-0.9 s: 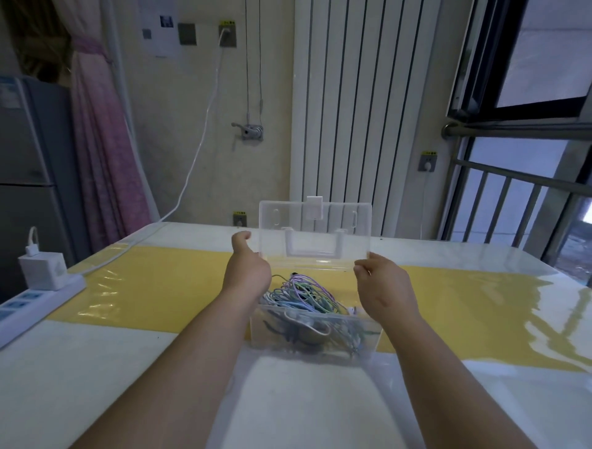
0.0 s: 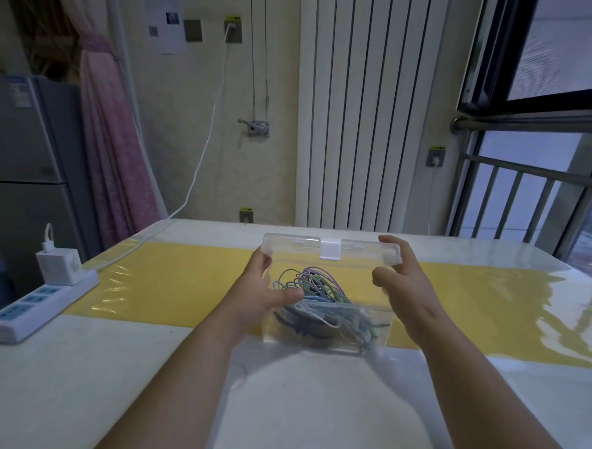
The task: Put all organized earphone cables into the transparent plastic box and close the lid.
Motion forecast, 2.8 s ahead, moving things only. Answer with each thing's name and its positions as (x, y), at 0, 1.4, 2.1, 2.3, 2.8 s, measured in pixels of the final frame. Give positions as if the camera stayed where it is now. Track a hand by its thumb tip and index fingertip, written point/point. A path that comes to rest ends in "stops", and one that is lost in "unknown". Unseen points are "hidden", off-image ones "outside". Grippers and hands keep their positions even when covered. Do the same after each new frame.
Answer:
transparent plastic box with hinged lid: (327, 292) (323, 301) stops
left hand: (308, 295)/(280, 245) (300, 278)/(296, 254) (297, 275)/(304, 259) (288, 259)/(278, 240) (271, 263)/(279, 253)
right hand: (373, 276)/(370, 239) (340, 277)/(343, 264) (316, 307)/(332, 265) (340, 264)/(338, 266) (368, 269)/(361, 260)

